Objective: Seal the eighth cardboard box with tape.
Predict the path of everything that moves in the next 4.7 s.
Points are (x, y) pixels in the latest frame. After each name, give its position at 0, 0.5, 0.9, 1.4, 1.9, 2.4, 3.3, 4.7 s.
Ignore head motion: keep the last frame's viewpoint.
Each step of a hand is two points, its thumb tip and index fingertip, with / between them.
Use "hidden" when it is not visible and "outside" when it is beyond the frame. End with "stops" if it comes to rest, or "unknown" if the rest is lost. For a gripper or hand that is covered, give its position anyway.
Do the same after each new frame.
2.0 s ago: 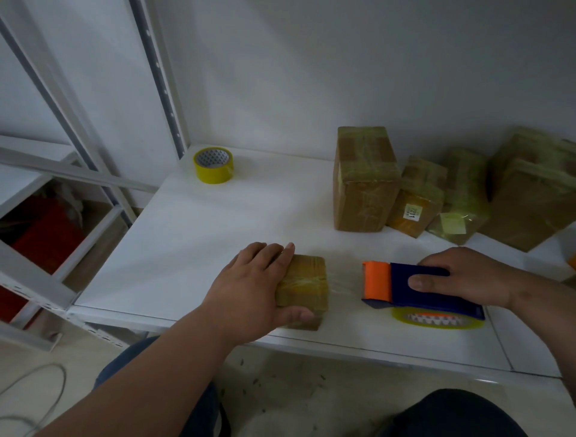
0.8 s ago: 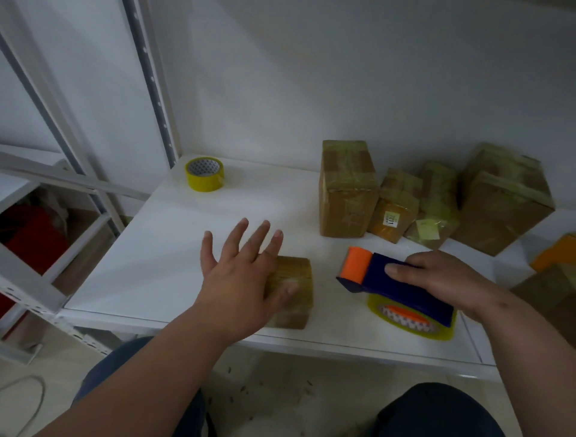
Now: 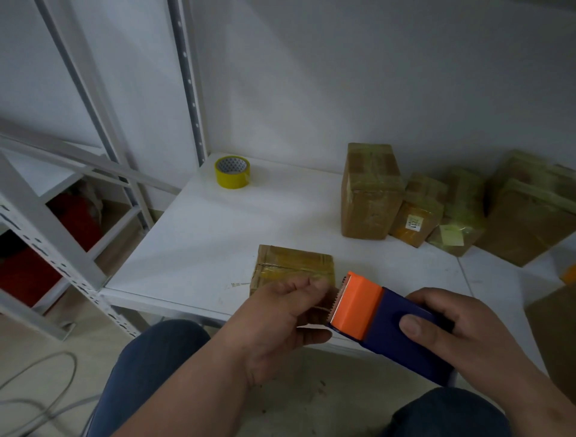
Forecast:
small taped cardboard box: (292, 278) (292, 278) (292, 278) (292, 278) (292, 278) (292, 278) (303, 280) (309, 277)
blue and orange tape dispenser: (393, 328) (385, 337) (378, 330) (367, 312) (412, 280) (392, 284) (399, 288) (426, 296)
left hand: (330, 283)/(339, 295) (341, 305)/(334, 307) (304, 262)/(325, 301) (301, 275)/(304, 289) (242, 246)/(245, 254) (253, 260)/(253, 271) (323, 297)/(305, 240) (335, 299)/(324, 252)
right hand: (419, 320)/(393, 308) (406, 328)/(382, 324) (403, 324)/(376, 309) (379, 324)/(362, 293) (401, 262)/(401, 274) (376, 265)/(385, 281) (386, 266)/(390, 282) (407, 268)/(424, 291)

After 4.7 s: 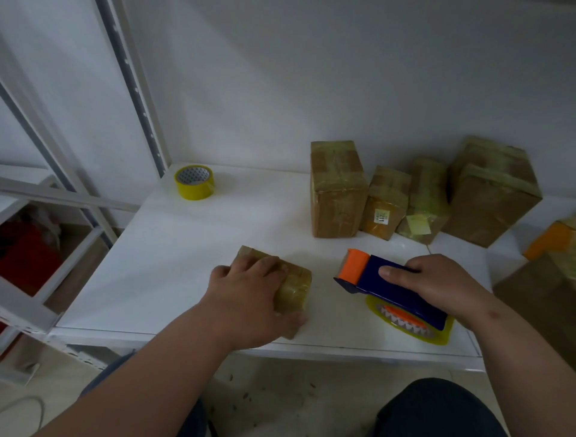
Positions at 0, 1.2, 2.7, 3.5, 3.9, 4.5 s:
small taped cardboard box: (275, 290) (269, 280) stops
blue and orange tape dispenser: (396, 293) (366, 326) (381, 287) (365, 271) (356, 281) (354, 293)
left hand: (305, 309)/(291, 259) (316, 307)/(315, 297) (235, 277)/(240, 286) (240, 289)/(243, 300) (238, 293)/(230, 267) (291, 285)/(264, 245)
right hand: (375, 267)/(395, 287) (388, 316)/(365, 310) (398, 280)/(366, 272) (342, 260)/(354, 266) (333, 267)/(346, 275) (334, 275)/(346, 287)

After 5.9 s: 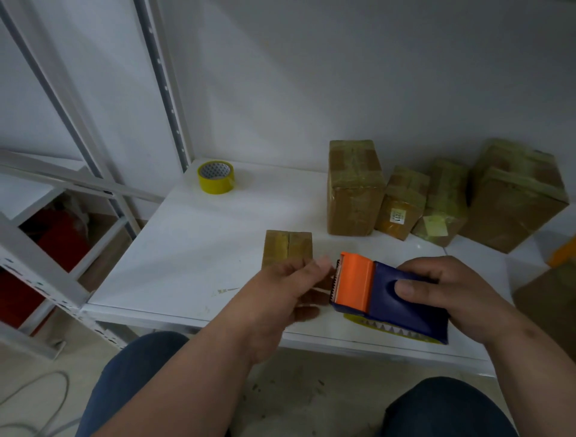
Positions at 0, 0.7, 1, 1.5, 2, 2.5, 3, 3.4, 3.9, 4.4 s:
small taped cardboard box: (287, 261) (287, 261) (287, 261) (287, 261) (287, 261) (284, 265) (280, 283) (279, 285) (279, 285) (276, 280)
blue and orange tape dispenser: (390, 297) (382, 303) (373, 303) (400, 265) (371, 237) (360, 253) (358, 271) (362, 274) (373, 292) (362, 253)
left hand: (332, 259)/(337, 274) (289, 257)/(327, 286) (304, 284)/(308, 292) (247, 238)/(253, 241) (258, 234)/(255, 238) (258, 246)/(264, 234) (305, 262)/(288, 234) (306, 266)/(286, 235) (304, 266)/(285, 233) (312, 293)/(281, 235)
right hand: (401, 295)/(388, 294) (399, 299)/(373, 293) (377, 300)/(366, 293) (411, 258)/(388, 260) (350, 218)/(367, 237) (342, 236)/(356, 251) (338, 252)/(353, 267) (343, 252)/(356, 269) (339, 269)/(357, 271) (359, 240)/(374, 251)

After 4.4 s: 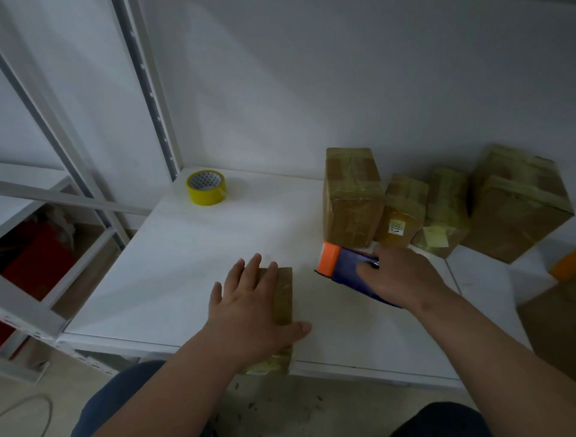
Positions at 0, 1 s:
small taped cardboard box: (268, 320) (263, 304)
blue and orange tape dispenser: (362, 275) (362, 288)
left hand: (310, 320)/(275, 255) (246, 276)/(244, 273)
right hand: (359, 259)/(374, 270) (266, 323)/(285, 258)

